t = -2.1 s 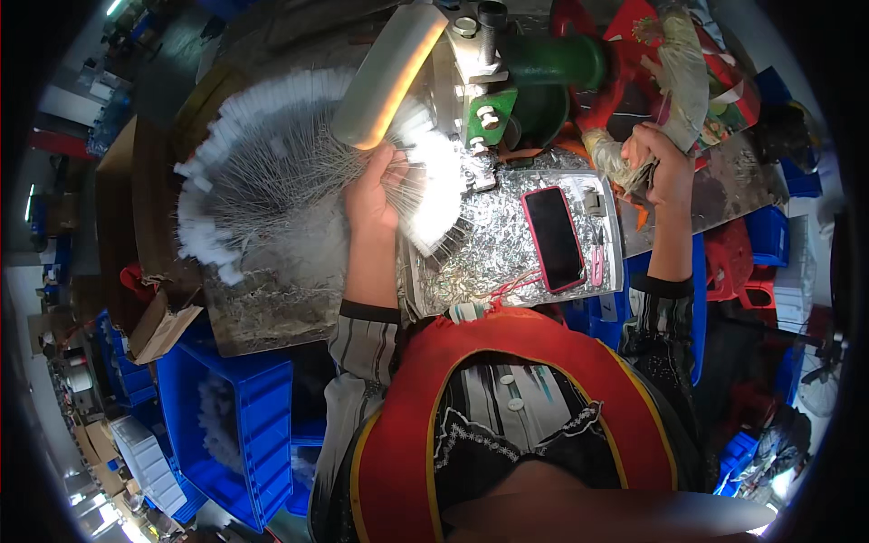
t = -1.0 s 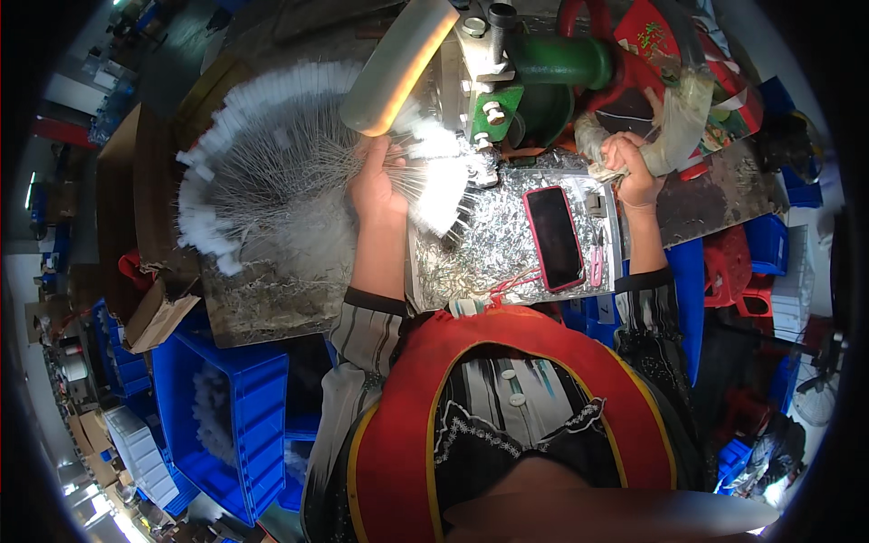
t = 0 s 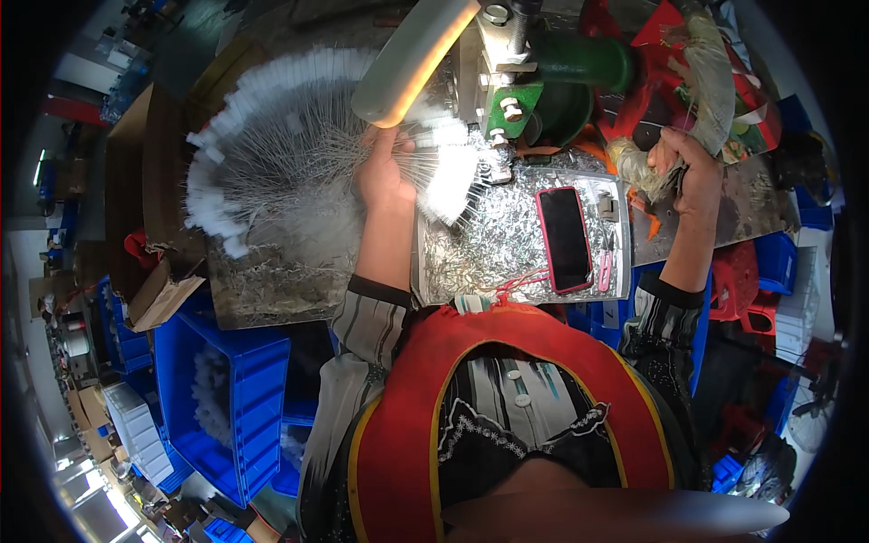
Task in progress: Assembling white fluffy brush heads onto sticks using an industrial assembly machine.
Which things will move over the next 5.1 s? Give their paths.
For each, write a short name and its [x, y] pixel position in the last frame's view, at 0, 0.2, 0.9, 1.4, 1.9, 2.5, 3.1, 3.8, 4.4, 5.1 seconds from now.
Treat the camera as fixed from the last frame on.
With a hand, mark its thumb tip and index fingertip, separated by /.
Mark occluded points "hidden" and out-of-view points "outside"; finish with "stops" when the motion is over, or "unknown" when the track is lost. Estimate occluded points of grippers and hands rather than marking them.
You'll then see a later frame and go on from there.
bunch of white-tipped wire brushes: [434, 168] [435, 169] [440, 177] [442, 177] [441, 176] [441, 174] [437, 174] [434, 167] [437, 165] [453, 137]
red press handwheel with cloth-wrapped handle: [706, 102] [701, 112] [707, 109] [707, 110] [706, 105] [706, 105] [709, 108] [706, 106] [696, 119] [709, 92]
left hand: [391, 123]/[385, 125] [390, 125]/[386, 126] [414, 136]/[406, 123] [418, 138]/[406, 122] [418, 137]/[404, 122] [421, 135]/[409, 119] [410, 135]/[395, 121] [396, 124]/[385, 117] [397, 126]/[383, 118] [429, 116]/[414, 113]
right hand: [670, 128]/[675, 157] [653, 140]/[649, 154] [660, 141]/[659, 156] [658, 144]/[659, 166] [667, 133]/[664, 143] [661, 139]/[659, 150] [661, 140]/[660, 152] [657, 142]/[660, 165] [637, 142]/[632, 144] [659, 109]/[655, 117]

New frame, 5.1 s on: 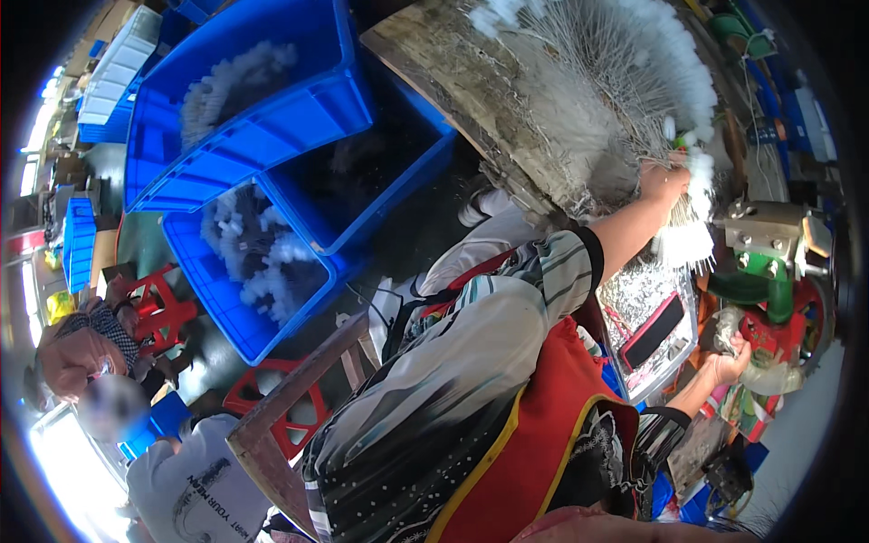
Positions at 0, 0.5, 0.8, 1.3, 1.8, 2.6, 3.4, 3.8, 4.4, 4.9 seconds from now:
bunch of white-tipped wire brushes: [683, 204] [687, 211] [682, 214] [670, 205] [661, 205] [650, 198] [676, 207] [678, 212] [669, 213] [667, 207]
red press handwheel with cloth-wrapped handle: [778, 369] [776, 373] [768, 369] [760, 348] [756, 340] [780, 374] stops
left hand: [691, 179]/[686, 164] [684, 175]/[679, 166] [683, 177]/[678, 170] [673, 172]/[670, 164] [672, 165]/[666, 154] [659, 135]/[661, 142] [672, 169]/[668, 167] [669, 179]/[671, 179] [675, 190]/[676, 182] [677, 178]/[677, 172]
right hand: [745, 342]/[739, 341] [749, 344]/[742, 342] [744, 339]/[737, 340] [738, 327]/[738, 325] [739, 325]/[735, 326] [742, 484]/[778, 466] [667, 228]/[689, 221] [670, 238]/[690, 222] [697, 340]/[698, 339] [745, 351]/[740, 356]

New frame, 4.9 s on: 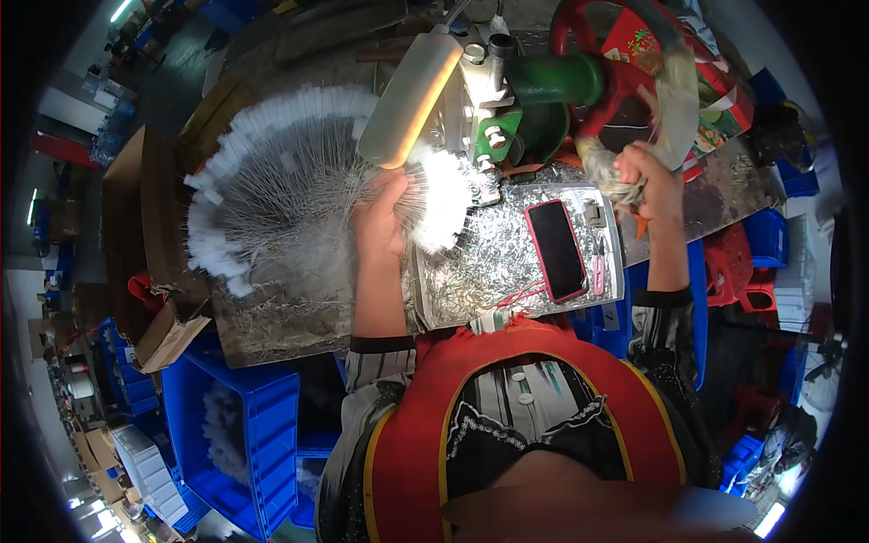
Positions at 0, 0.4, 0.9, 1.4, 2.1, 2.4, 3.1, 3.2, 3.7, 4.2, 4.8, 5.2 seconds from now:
red press handwheel with cloth-wrapped handle: [671, 115] [675, 104] [669, 121] [671, 94] [674, 98] [671, 97] [668, 91] [670, 96] [671, 98] [667, 117] [672, 99] [664, 117]
right hand: [628, 144]/[630, 156] [638, 138]/[644, 162] [625, 151]/[625, 169] [639, 137]/[647, 159] [639, 139]/[644, 155] [638, 140]/[642, 157] [644, 134]/[650, 152] [637, 141]/[642, 160] [640, 138]/[646, 161] [623, 148]/[628, 173] [640, 139]/[645, 161] [623, 149]/[626, 172]

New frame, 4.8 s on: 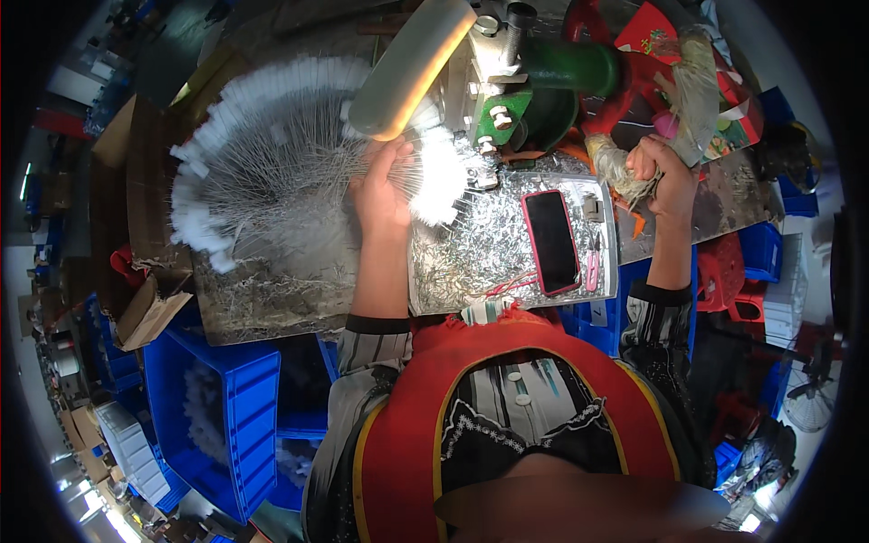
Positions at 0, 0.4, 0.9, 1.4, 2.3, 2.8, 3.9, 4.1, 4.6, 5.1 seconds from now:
red press handwheel with cloth-wrapped handle: [691, 103] [681, 119] [690, 103] [690, 101] [689, 111] [692, 98] [691, 104] [681, 124] [691, 101] [690, 109]
right hand: [649, 138]/[653, 162] [631, 146]/[632, 170] [647, 137]/[651, 158] [648, 138]/[651, 159] [639, 142]/[641, 163] [652, 136]/[654, 154] [649, 139]/[649, 155] [625, 149]/[623, 168] [649, 132]/[654, 155] [641, 139]/[643, 163]

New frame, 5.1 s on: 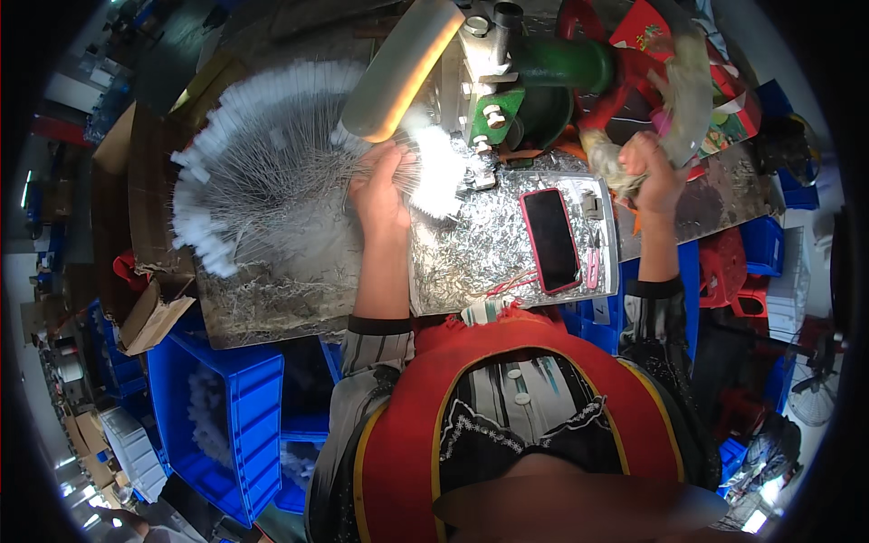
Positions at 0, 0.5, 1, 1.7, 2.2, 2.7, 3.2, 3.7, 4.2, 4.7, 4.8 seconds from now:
right hand: [637, 135]/[639, 159] [649, 125]/[658, 151] [636, 139]/[640, 163] [637, 138]/[640, 162] [644, 131]/[646, 151] [641, 131]/[644, 146] [645, 131]/[646, 144] [633, 139]/[634, 158] [634, 139]/[634, 162] [648, 127]/[654, 147] [649, 126]/[656, 144]

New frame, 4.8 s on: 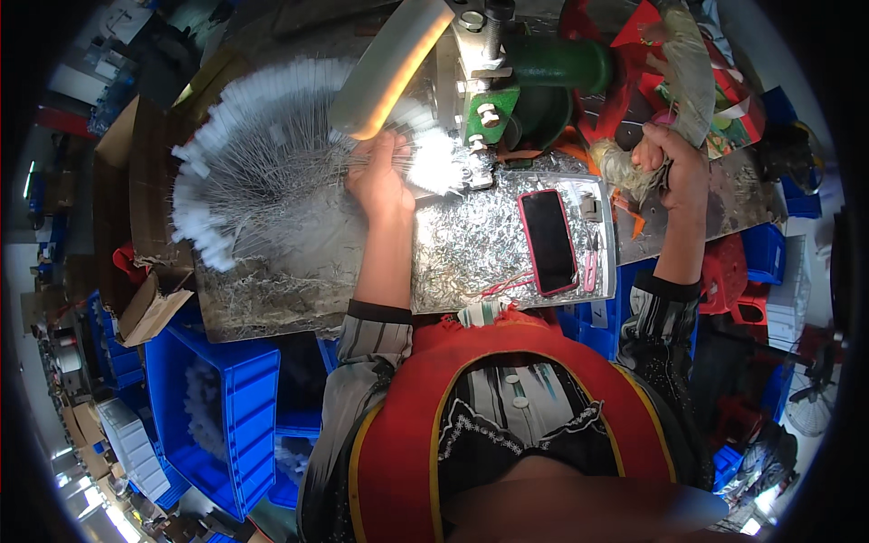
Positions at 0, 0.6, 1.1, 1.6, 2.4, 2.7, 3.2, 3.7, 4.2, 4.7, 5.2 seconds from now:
red press handwheel with cloth-wrapped handle: [687, 90] [687, 110] [688, 94] [677, 121] [688, 98] [688, 117] [688, 97] [685, 114] [688, 92] [685, 115] [685, 94]
left hand: [386, 134]/[382, 131] [385, 132]/[380, 129] [379, 135]/[375, 134] [404, 151]/[399, 143] [400, 144]/[390, 135] [400, 143]/[390, 133] [396, 142]/[383, 134] [396, 142]/[385, 136] [396, 139]/[385, 134] stops
right hand: [651, 128]/[657, 147] [633, 144]/[633, 165] [643, 133]/[647, 150] [621, 145]/[619, 167] [646, 134]/[649, 155] [637, 141]/[634, 158] [646, 132]/[646, 148] [636, 143]/[634, 162] [649, 129]/[654, 150] [630, 143]/[630, 165] [644, 133]/[647, 150]

